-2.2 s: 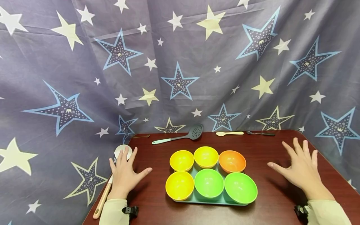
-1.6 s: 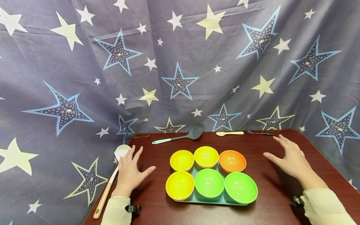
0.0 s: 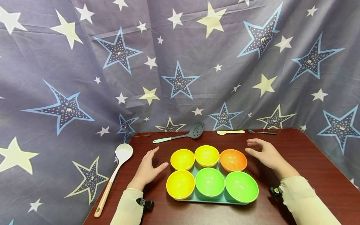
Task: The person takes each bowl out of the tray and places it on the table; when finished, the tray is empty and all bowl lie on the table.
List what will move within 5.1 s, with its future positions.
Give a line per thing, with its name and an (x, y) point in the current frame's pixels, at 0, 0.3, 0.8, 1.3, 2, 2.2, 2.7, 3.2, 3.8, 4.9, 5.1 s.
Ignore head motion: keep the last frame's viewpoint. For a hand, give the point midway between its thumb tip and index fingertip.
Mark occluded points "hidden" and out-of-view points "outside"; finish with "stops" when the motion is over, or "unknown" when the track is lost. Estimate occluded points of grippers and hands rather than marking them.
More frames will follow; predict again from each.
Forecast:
orange bowl: (233, 161) (233, 161) (233, 161) (233, 161) (233, 160) (233, 160) (235, 158) (244, 155) (251, 155) stops
left hand: (160, 154) (164, 154) (168, 157) (170, 161) stops
right hand: (242, 145) (239, 147) (236, 151) (235, 152) (235, 154) (235, 154) (238, 152) (247, 148) (254, 150) stops

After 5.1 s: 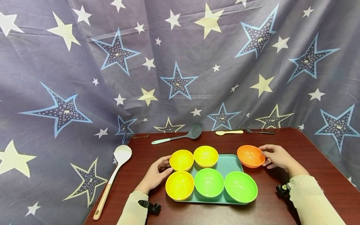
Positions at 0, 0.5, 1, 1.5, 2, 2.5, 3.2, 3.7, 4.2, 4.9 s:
yellow bowl: (206, 157) (206, 157) (206, 157) (206, 157) (206, 157) (206, 157) (206, 157) (206, 156) (206, 157) (209, 148)
right hand: (255, 151) (256, 150) (251, 143) (235, 139) (223, 139) (214, 142) (208, 149) (209, 151) (209, 152) (213, 144)

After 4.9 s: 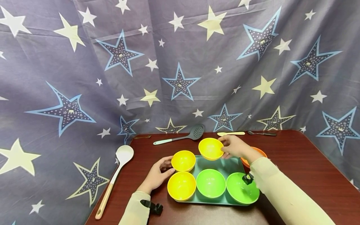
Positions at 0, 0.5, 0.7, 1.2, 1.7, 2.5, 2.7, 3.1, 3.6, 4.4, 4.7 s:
yellow bowl: (211, 149) (217, 143) (218, 142) (228, 144) (240, 145) (258, 144) (264, 143) (275, 145) (279, 148) (280, 155) (280, 156)
right hand: (215, 145) (220, 141) (223, 140) (233, 142) (245, 144) (265, 145) (270, 145) (279, 147) (285, 150) (289, 157) (289, 157)

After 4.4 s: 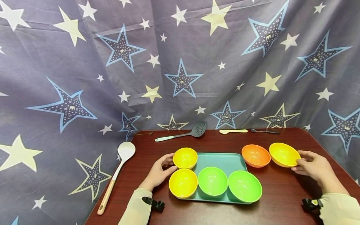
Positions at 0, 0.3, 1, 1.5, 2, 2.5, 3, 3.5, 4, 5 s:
left hand: (172, 159) (172, 159) (173, 159) (173, 159) (172, 159) (172, 159) (171, 159) (169, 157) (167, 161) (169, 176)
right hand: (293, 155) (293, 156) (292, 155) (292, 155) (294, 153) (289, 144) (274, 136) (252, 133) (235, 132) (205, 134)

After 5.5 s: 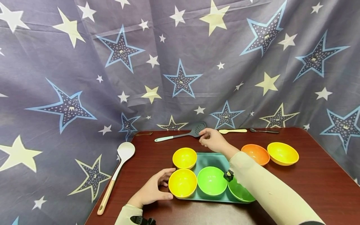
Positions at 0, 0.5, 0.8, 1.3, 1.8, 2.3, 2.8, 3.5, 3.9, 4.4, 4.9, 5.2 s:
yellow bowl: (184, 158) (184, 158) (184, 158) (184, 158) (184, 158) (185, 158) (185, 159) (187, 153) (190, 146) (204, 141) (219, 144) (228, 143)
right hand: (196, 138) (192, 142) (190, 144) (188, 148) (188, 150) (188, 152) (189, 152) (190, 146) (194, 141) (208, 136) (223, 140) (234, 140)

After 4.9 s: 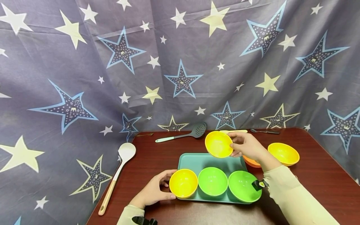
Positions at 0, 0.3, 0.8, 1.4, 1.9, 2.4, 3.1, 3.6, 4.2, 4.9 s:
yellow bowl: (219, 144) (229, 144) (249, 144) (277, 142) (295, 143) (310, 146) (316, 152) (317, 154) stops
right hand: (224, 140) (234, 140) (255, 141) (282, 143) (299, 144) (317, 148) (326, 153) (329, 157) stops

